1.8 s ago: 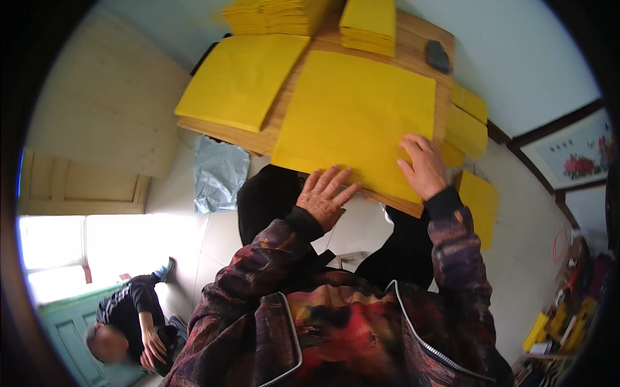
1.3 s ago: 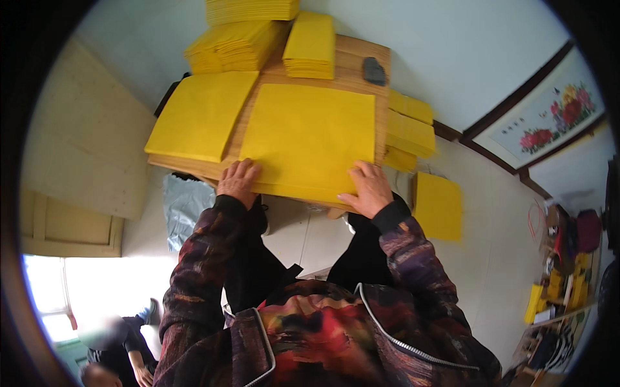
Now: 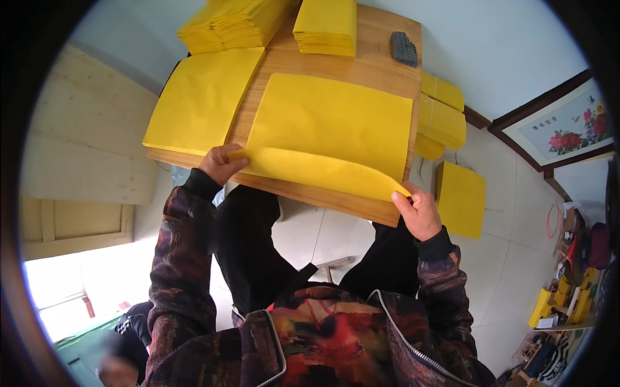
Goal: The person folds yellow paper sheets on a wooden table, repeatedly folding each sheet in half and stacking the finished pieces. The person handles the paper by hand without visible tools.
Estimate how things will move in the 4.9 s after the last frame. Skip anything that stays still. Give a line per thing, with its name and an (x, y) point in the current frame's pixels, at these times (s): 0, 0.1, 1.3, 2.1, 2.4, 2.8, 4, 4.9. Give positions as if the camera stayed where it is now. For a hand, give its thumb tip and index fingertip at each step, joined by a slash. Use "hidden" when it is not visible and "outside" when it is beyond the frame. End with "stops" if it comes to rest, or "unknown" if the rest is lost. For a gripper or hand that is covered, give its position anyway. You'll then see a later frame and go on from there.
left hand: (246, 161)/(249, 158) (251, 150)/(253, 147) (257, 140)/(247, 140) (251, 137)/(240, 143) (257, 137)/(246, 142) (258, 136)/(247, 142) (254, 135)/(252, 126) (277, 160)/(265, 133)
right hand: (395, 196)/(392, 189) (397, 184)/(395, 181) (403, 169)/(408, 178) (399, 166)/(404, 173) (401, 165)/(406, 170) (403, 165)/(409, 172) (399, 160)/(396, 150) (266, 190)/(271, 159)

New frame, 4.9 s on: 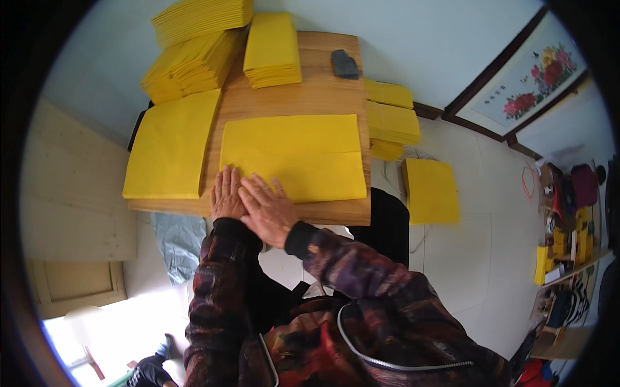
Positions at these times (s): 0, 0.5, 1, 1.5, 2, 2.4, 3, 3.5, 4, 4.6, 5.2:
yellow paper sheet: (294, 158) (291, 161) (292, 159) (291, 158) (293, 157) (292, 166) (304, 196) (294, 174) (295, 173) (297, 172) (298, 186)
left hand: (250, 191)/(233, 168) (248, 195)/(231, 171) (247, 193)/(231, 169) (249, 190)/(232, 166) (253, 196)/(235, 171) (242, 223)/(238, 195) (331, 281)/(335, 254) (283, 233)/(272, 195) (275, 163)/(269, 138) (252, 206)/(229, 175) (237, 226)/(240, 213)
right hand: (244, 220)/(244, 190) (325, 202)/(348, 164) (246, 211)/(249, 176) (325, 198)/(335, 163) (333, 206)/(343, 169) (325, 241)/(325, 210) (350, 212)/(344, 213) (322, 137)/(320, 135) (292, 158)/(290, 136) (351, 155)/(363, 128) (363, 229)/(355, 191)

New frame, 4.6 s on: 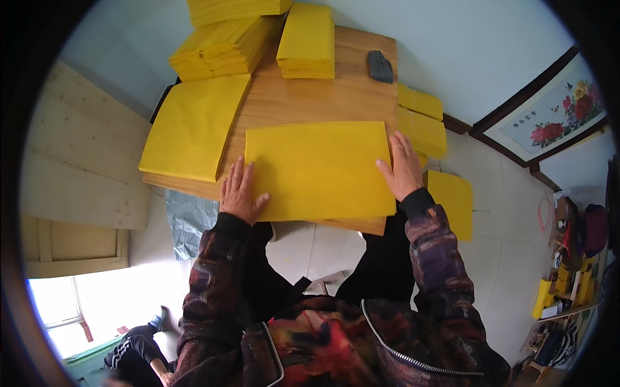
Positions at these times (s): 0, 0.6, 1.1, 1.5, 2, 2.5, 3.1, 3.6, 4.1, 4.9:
yellow paper sheet: (319, 170) (317, 184) (317, 173) (315, 169) stops
left hand: (268, 197)/(249, 163) (250, 215)/(255, 203) (243, 200)/(246, 192) (243, 178)/(242, 174) (242, 174)/(233, 179) (251, 175)/(239, 179) (246, 173)/(233, 169) (248, 172)/(240, 173) stops
right hand: (375, 161)/(391, 135) (375, 237)/(374, 198) (387, 202)/(385, 190) (384, 177)/(389, 182) (386, 179)/(393, 169) (394, 177)/(394, 175) (387, 176)/(389, 176) (390, 172)/(397, 169) (388, 175)/(395, 165) (387, 173)/(390, 172)

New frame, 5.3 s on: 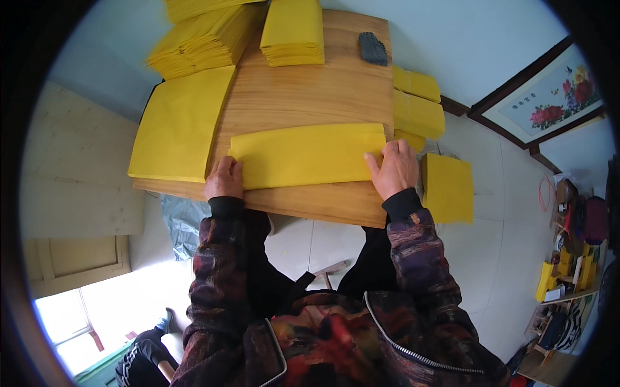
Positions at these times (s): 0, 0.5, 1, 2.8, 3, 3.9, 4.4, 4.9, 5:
left hand: (239, 162)/(233, 164) (296, 154)/(293, 152) (281, 165)/(267, 139) (272, 157)/(254, 135) (266, 159)/(252, 136) unknown
right hand: (373, 157)/(388, 153) (368, 157)/(388, 151) (369, 159)/(390, 151) (317, 158)/(334, 128) (263, 167)/(275, 139) (284, 160)/(296, 129) (305, 156)/(315, 128) (379, 148)/(398, 129) (391, 155)/(407, 141)

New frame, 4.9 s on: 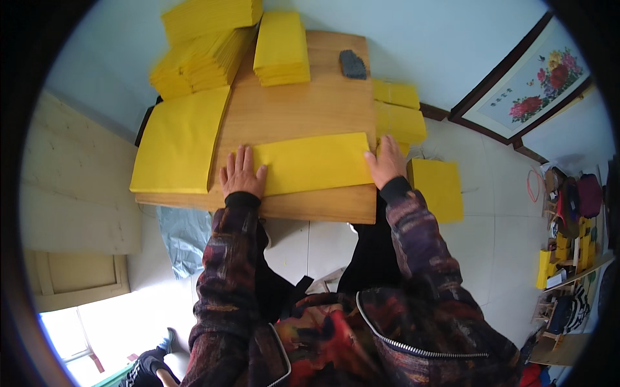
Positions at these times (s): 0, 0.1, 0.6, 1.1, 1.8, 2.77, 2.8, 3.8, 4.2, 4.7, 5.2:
yellow paper sheet: (307, 164) (307, 162) (306, 171) (308, 174) (317, 194) (295, 181) (291, 177) (282, 42) stops
left hand: (263, 168)/(246, 149) (263, 170)/(246, 151) (250, 189)/(244, 170) (246, 194)/(240, 177) (311, 224)/(323, 219) (294, 207)/(300, 195) (291, 202)/(298, 191) (268, 56)/(267, 44) (265, 55)/(258, 48) (256, 35)/(270, 42) (262, 32)/(276, 39)
right hand: (364, 155)/(381, 136) (376, 160)/(390, 146) (365, 162)/(374, 158) (371, 153)/(380, 155) (392, 201)/(385, 195) (323, 228)/(321, 212) (322, 224)/(319, 207) (292, 49)/(296, 45) (289, 49)/(296, 46) (301, 38)/(305, 41) (299, 34)/(300, 39)

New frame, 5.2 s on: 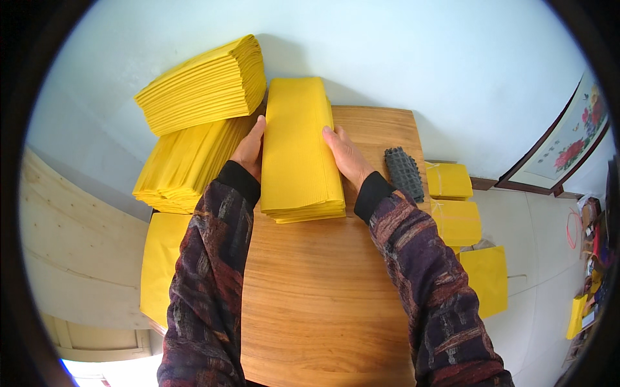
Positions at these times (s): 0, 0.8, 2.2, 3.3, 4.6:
yellow paper sheet: (161, 266) (161, 266) (168, 296) (171, 293) (183, 275)
left hand: (268, 119)/(291, 126) (241, 315)/(269, 278) outside/(276, 381) outside/(260, 377) (200, 323)/(201, 316)
right hand: (322, 127)/(324, 125) (397, 222)/(391, 213) (215, 317)/(221, 315) (216, 312)/(217, 306) (402, 195)/(407, 183)

